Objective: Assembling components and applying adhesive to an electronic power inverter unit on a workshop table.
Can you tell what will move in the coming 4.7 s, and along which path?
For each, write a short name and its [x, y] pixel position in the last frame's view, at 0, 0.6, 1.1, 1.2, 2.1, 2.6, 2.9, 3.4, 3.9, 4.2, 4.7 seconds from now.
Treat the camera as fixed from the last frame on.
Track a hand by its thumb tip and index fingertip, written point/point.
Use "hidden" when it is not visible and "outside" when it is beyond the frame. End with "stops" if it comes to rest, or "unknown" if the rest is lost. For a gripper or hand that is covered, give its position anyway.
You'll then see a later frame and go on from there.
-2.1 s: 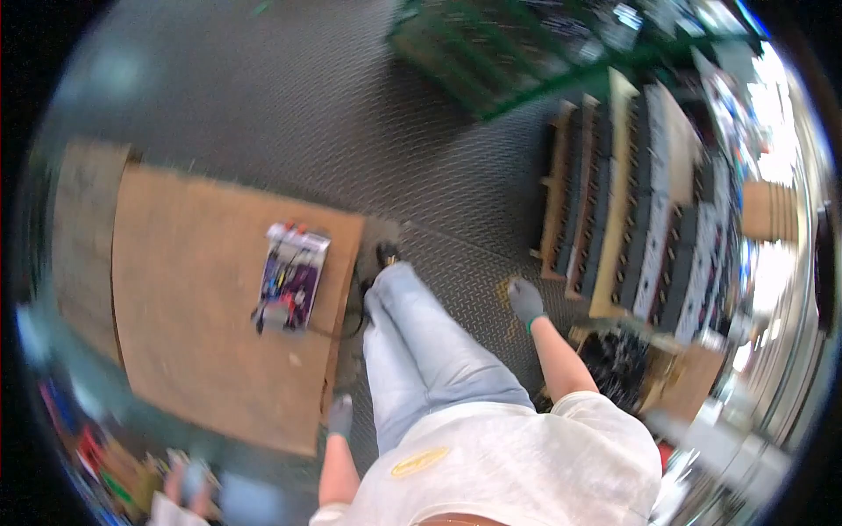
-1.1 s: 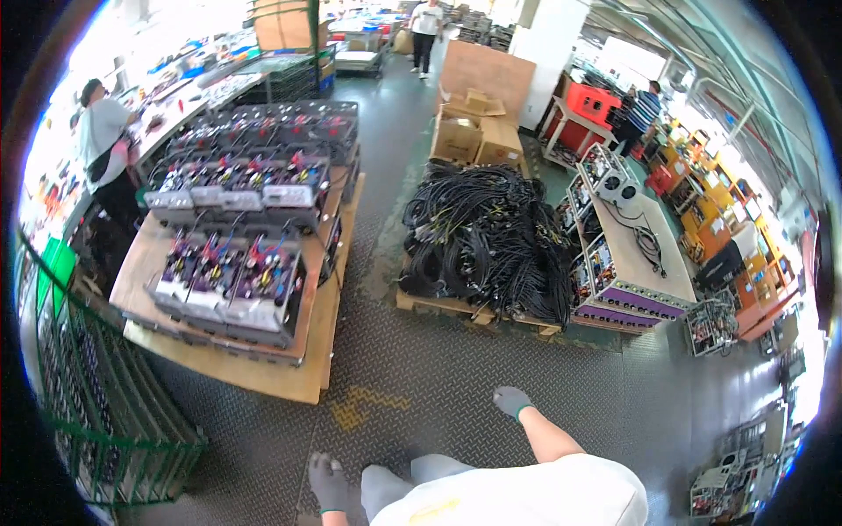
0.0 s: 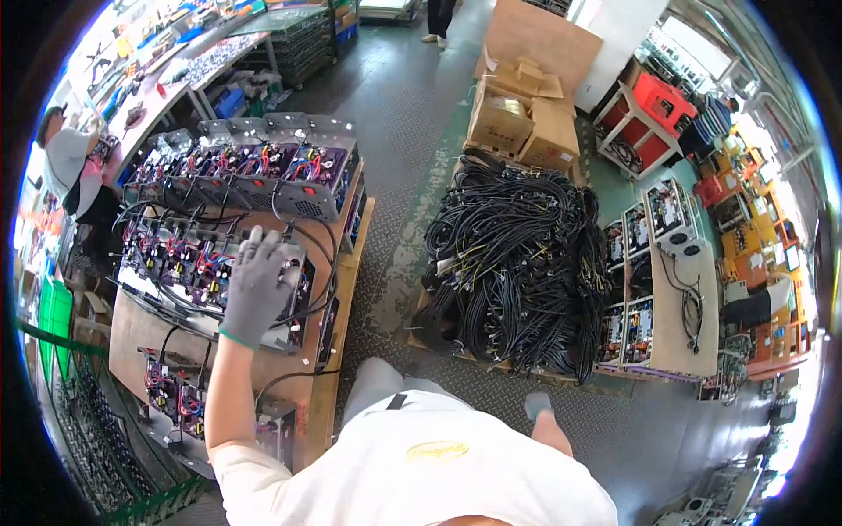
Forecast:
left hand: [291, 271]/[285, 247] [326, 108]/[315, 100] [336, 123]/[326, 130] [333, 125]/[324, 131] [325, 128]/[318, 138] [294, 97]/[288, 105] [251, 86]/[246, 92] [216, 94]/[212, 97] [198, 104]/[189, 109] [186, 118]/[168, 126] [179, 152]/[158, 159]
right hand: [529, 405]/[529, 406] [501, 259]/[503, 267] [513, 289]/[516, 293] [504, 273]/[508, 278] [461, 126]/[464, 131] [387, 117]/[389, 121] [369, 106]/[370, 111] [318, 109]/[321, 110] [253, 106]/[255, 108] [275, 111]/[278, 113] [288, 104]/[289, 104]

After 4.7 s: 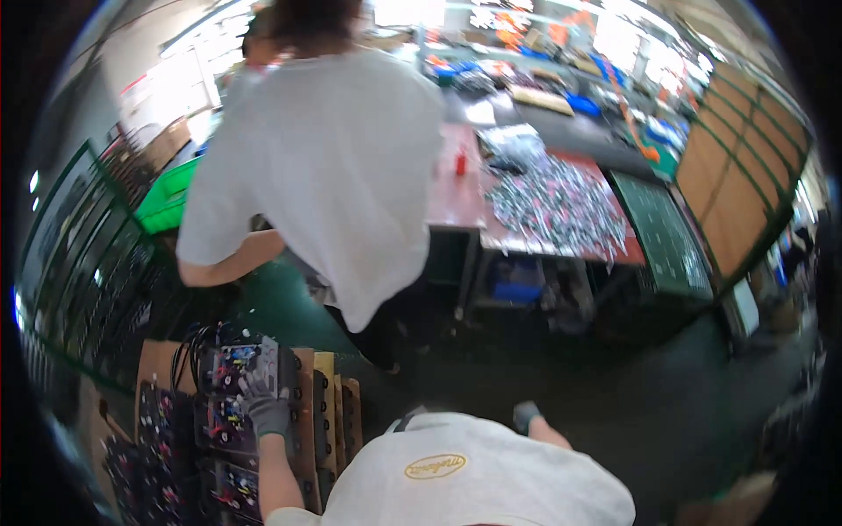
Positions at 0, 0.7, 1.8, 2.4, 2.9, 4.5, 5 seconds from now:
left hand: [284, 392]/[253, 370] [365, 373]/[360, 357] [438, 277]/[428, 271] [428, 254]/[417, 252] [434, 241]/[423, 241] stops
right hand: [514, 417]/[516, 416] [520, 421]/[518, 426] [519, 260]/[518, 258] [474, 208]/[472, 206] [458, 208]/[455, 208] stops

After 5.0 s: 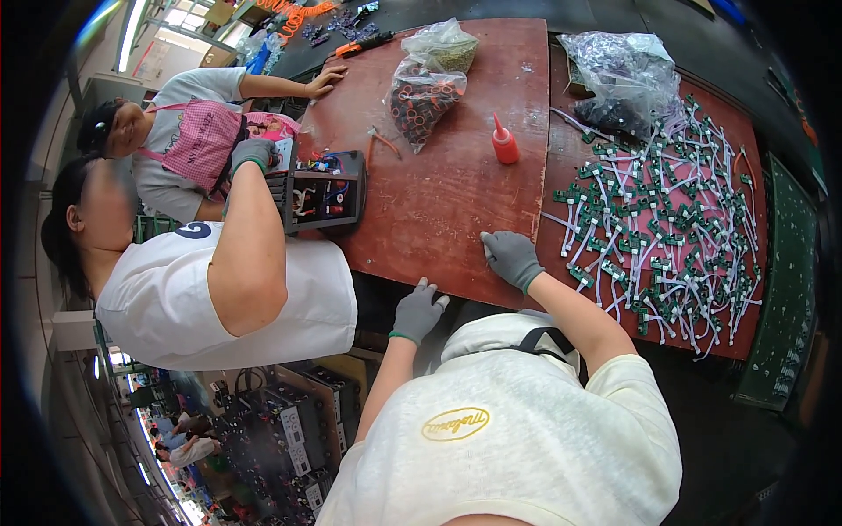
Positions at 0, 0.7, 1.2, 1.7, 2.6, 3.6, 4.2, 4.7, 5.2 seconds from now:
left hand: [444, 298]/[432, 285] [446, 294]/[436, 283] [449, 292]/[438, 290] [463, 281]/[450, 279] [466, 281]/[453, 278] [465, 283]/[452, 278] [461, 284]/[449, 276] stops
right hand: [487, 244]/[487, 239] [489, 245]/[490, 242] [485, 245]/[483, 237] [501, 230]/[498, 222] [502, 226]/[499, 217] stops

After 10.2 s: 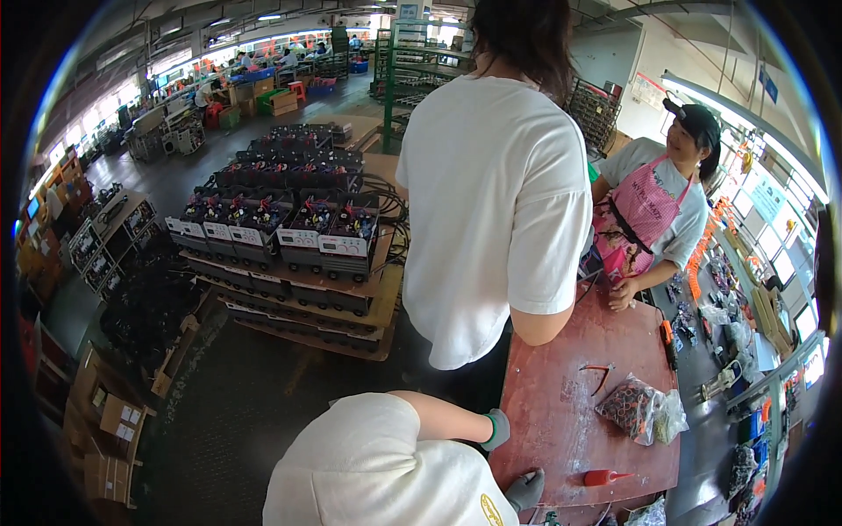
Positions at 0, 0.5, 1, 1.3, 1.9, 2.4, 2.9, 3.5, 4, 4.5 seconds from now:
left hand: [487, 445]/[491, 432] [489, 446]/[490, 433] [485, 448]/[486, 436] [483, 445]/[484, 432] [481, 447]/[484, 431] [483, 447]/[486, 431] [480, 447]/[484, 433] [569, 355]/[569, 340] [558, 359]/[552, 357] [531, 451]/[531, 446]
right hand: [534, 474]/[540, 471] [537, 471]/[541, 471] [531, 469]/[525, 479] stops

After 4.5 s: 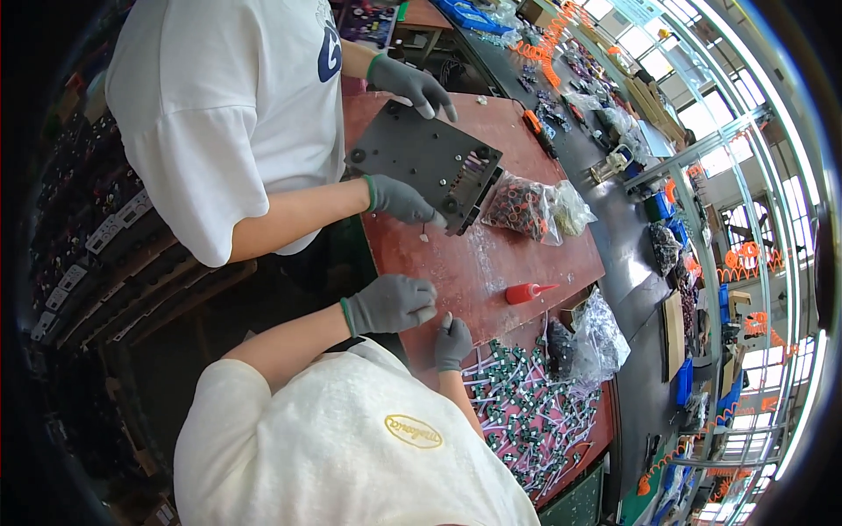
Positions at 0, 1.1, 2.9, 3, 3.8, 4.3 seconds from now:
left hand: [432, 310]/[428, 304] [387, 337]/[386, 319] [389, 323]/[382, 316] [391, 325]/[384, 317] [379, 302]/[374, 300] [371, 270]/[371, 261]
right hand: [449, 315]/[449, 329] [447, 314]/[448, 329] [439, 311]/[438, 322] [438, 312]/[438, 322] [434, 309]/[432, 319] [444, 319]/[445, 331]

